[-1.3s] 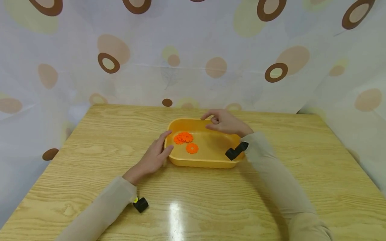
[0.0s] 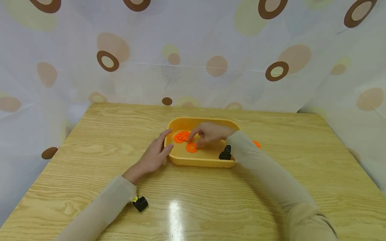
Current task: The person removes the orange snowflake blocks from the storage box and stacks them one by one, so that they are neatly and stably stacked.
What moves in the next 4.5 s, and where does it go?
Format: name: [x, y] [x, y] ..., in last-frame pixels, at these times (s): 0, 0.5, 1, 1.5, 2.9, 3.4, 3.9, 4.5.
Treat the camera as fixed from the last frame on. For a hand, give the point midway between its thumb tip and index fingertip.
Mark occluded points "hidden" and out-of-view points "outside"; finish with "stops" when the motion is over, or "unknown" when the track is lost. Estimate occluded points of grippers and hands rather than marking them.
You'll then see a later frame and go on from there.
orange snowflake block: [192, 147] [192, 147] [193, 148] [198, 149] [201, 129] [213, 126] [223, 127] [241, 128]
right hand: [197, 143] [196, 145] [197, 148] [201, 145] [207, 127] [220, 125] [232, 127] [247, 127]

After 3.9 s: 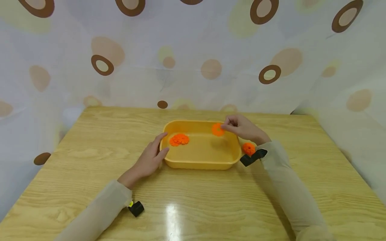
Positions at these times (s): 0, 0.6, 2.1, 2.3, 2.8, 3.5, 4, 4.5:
orange snowflake block: [218, 129] [235, 130] [250, 146] stops
right hand: [227, 129] [242, 129] [256, 144] [256, 143] [256, 142] [248, 132] [235, 128] [225, 129]

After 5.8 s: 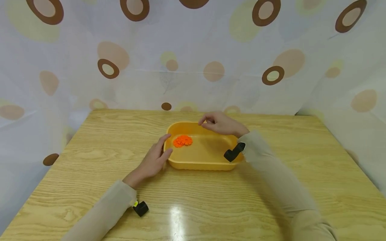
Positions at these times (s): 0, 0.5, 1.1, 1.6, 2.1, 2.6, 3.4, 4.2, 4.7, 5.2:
orange snowflake block: [186, 141] [186, 141] [186, 141] [186, 141] [187, 140] [189, 143] [189, 144] [188, 142] [187, 139] [192, 131]
right hand: [204, 126] [194, 132] [192, 138] [192, 139] [191, 141] [193, 142] [194, 144] [194, 142] [193, 138] [198, 132]

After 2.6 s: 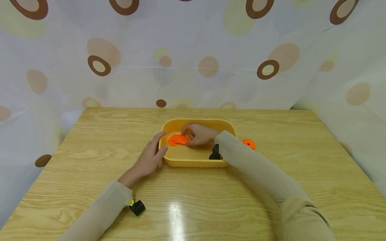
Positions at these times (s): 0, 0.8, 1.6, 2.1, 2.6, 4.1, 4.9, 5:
orange snowflake block: [184, 140] [184, 141] [183, 139] [182, 136] [187, 128] [224, 128] [243, 129] [245, 129]
right hand: [189, 139] [190, 141] [189, 139] [188, 135] [193, 129] [228, 129] [246, 130] [247, 131]

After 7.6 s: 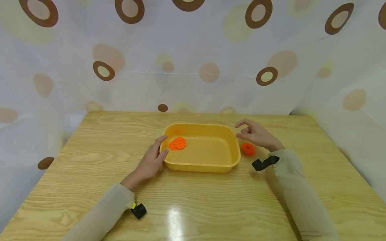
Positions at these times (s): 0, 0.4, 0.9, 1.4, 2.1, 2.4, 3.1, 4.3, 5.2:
right hand: [238, 131] [229, 125] [216, 117] [203, 120] [190, 132] [187, 138] [185, 142] stops

